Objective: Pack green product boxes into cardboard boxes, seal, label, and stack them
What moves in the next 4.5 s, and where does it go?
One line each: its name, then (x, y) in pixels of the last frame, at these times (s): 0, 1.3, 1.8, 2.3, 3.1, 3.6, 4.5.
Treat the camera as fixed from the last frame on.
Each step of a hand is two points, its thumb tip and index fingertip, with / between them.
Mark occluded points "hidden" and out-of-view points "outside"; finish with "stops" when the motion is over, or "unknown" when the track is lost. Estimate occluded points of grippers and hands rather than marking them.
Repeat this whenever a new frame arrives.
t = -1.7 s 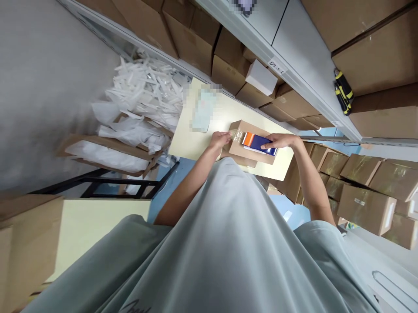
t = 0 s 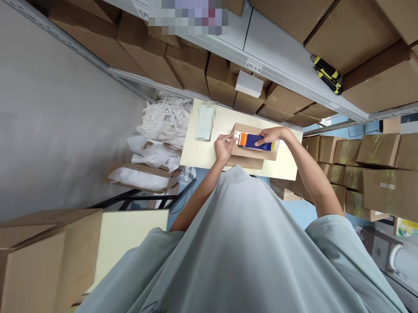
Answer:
orange and blue tape dispenser: (255, 142) (299, 150) (282, 150) (290, 141) (285, 46) (289, 51) (289, 51)
left hand: (237, 138)/(235, 136) (233, 137)/(229, 134) (231, 138)/(228, 134) (239, 133)/(235, 123) (281, 98)/(283, 78) (236, 142)/(231, 135) (244, 134)/(240, 139)
right hand: (251, 150)/(261, 147) (303, 155)/(305, 156) (287, 155)/(286, 156) (292, 144)/(292, 145) (295, 58)/(297, 43) (272, 146)/(279, 140) (278, 139)/(274, 144)

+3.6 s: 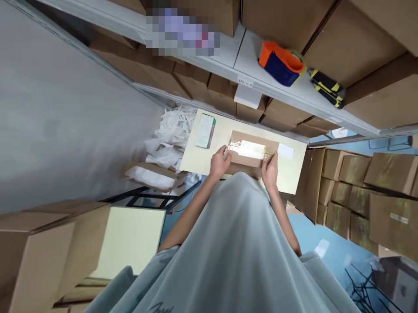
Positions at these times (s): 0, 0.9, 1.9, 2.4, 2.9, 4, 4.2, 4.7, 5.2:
small cardboard shipping box: (251, 153) (253, 155) (244, 153) (245, 148) (247, 148) (250, 153) (250, 154) (198, 198) (81, 293)
left hand: (229, 153)/(226, 146) (238, 146)/(234, 150) (222, 139)/(225, 139) (212, 144)/(219, 150) (222, 147)/(224, 150) (230, 160)/(226, 147) (227, 158)/(225, 149) (158, 218)/(163, 214) outside
right hand: (265, 160)/(275, 152) (273, 152)/(270, 156) (271, 151)/(264, 155) (280, 164)/(267, 163) (270, 157)/(264, 158) (273, 164)/(275, 156) (275, 170)/(272, 163) (230, 210)/(227, 197) (90, 275)/(90, 262)

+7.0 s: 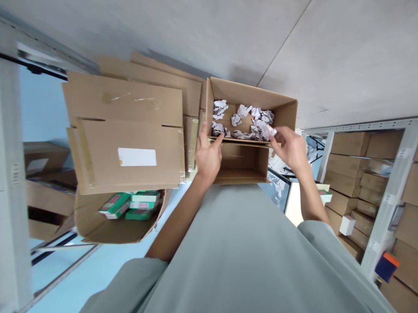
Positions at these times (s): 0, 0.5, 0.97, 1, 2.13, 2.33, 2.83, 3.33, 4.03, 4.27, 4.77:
small cardboard shipping box: (240, 163) (240, 163) (241, 161) (241, 162) (242, 161) (241, 161) (238, 164) (237, 167) (312, 234) (318, 248) (320, 239)
crumpled paper ball: (266, 130) (248, 156) stops
crumpled paper ball: hidden hidden (272, 123) (272, 123) (242, 150) stops
crumpled paper ball: hidden hidden hidden hidden (263, 117) (270, 124) (299, 211) stops
left hand: (220, 144)/(224, 134) (221, 144)/(224, 134) (219, 144)/(223, 134) (219, 145)/(224, 134) (222, 143)/(222, 132) (221, 142)/(222, 131) (218, 147)/(211, 126) (205, 179)/(203, 180) (314, 226)/(312, 224) (323, 234)/(322, 233) (322, 214)/(322, 206)
right hand: (270, 136)/(268, 132) (266, 136)/(267, 130) (267, 132)/(271, 127) (269, 132)/(273, 126) (259, 128)/(261, 125) (270, 129)/(269, 122) (257, 168)/(262, 163) (272, 181)/(269, 181) (318, 267)/(314, 265) (320, 278)/(315, 275) (324, 266)/(316, 262)

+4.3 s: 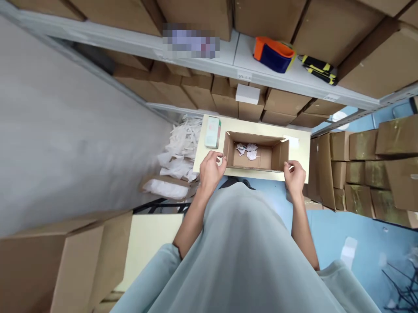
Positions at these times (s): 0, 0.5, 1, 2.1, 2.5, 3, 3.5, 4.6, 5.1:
small cardboard shipping box: (256, 152) (250, 145) (250, 144) (250, 144) (250, 144) (249, 147) (225, 168) outside outside
green product box: (212, 132) (212, 132) hidden (248, 147) (247, 148) (230, 169) stops
left hand: (223, 159)/(224, 158) (216, 140)/(210, 136) unknown
right hand: (284, 163)/(283, 165) (273, 151)/(275, 155) (277, 148)/(276, 152) (266, 147)/(261, 143) (266, 145)/(265, 143) (269, 158)/(272, 161) (253, 172)/(254, 174) (87, 281)/(98, 275) (62, 297)/(56, 290)

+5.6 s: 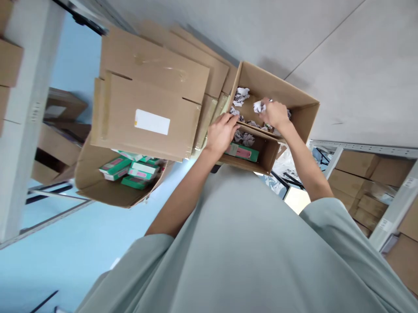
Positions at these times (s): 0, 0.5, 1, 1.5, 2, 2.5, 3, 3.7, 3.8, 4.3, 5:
small cardboard shipping box: (248, 148) (251, 150) (249, 149) (248, 150) (247, 155) (246, 154) (286, 210) (306, 262) (304, 262) (302, 258) (299, 251)
crumpled paper ball: (266, 104) (254, 154) hidden hidden hidden hidden hidden hidden hidden hidden hidden
crumpled paper ball: (259, 107) (259, 107) (263, 108) (275, 113) (245, 161) hidden hidden hidden hidden hidden hidden
left hand: (238, 126)/(241, 117) (238, 126)/(239, 116) (238, 125)/(237, 115) (238, 125)/(239, 114) (235, 134)/(236, 109) (216, 158)/(215, 155) (274, 198)/(274, 196) (307, 253)/(306, 249) (304, 255)/(305, 250) (305, 248)/(313, 251) (304, 244)/(303, 244)
right hand: (260, 114)/(264, 106) (258, 162)/(260, 151) (263, 112)/(264, 103) (278, 119)/(278, 121) (267, 164)/(268, 162) (269, 180)/(266, 179) (284, 236)/(279, 235) (296, 279)/(294, 273) (293, 276)/(293, 272) (294, 270)/(307, 279) (294, 265)/(299, 262)

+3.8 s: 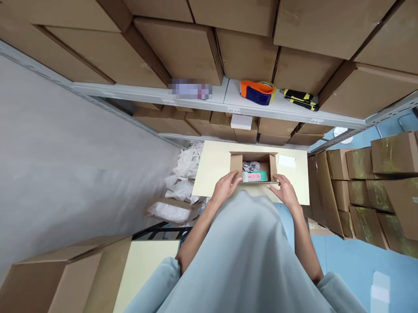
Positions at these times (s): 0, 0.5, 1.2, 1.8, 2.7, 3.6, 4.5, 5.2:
orange and blue tape dispenser: (257, 92) (257, 92) (257, 92) (252, 92) (260, 136) hidden (208, 121) (236, 146)
left hand: (239, 179)/(239, 172) (239, 171)/(240, 158) (238, 169)/(241, 168) (250, 105)/(255, 106) (251, 153)/(252, 150) (196, 116)/(203, 114) (173, 121)/(182, 111) (203, 152)/(207, 145)
right hand: (269, 183)/(270, 177) (272, 173)/(277, 155) (269, 171)/(269, 161) (259, 102)/(261, 92) (255, 150)/(255, 143) unknown

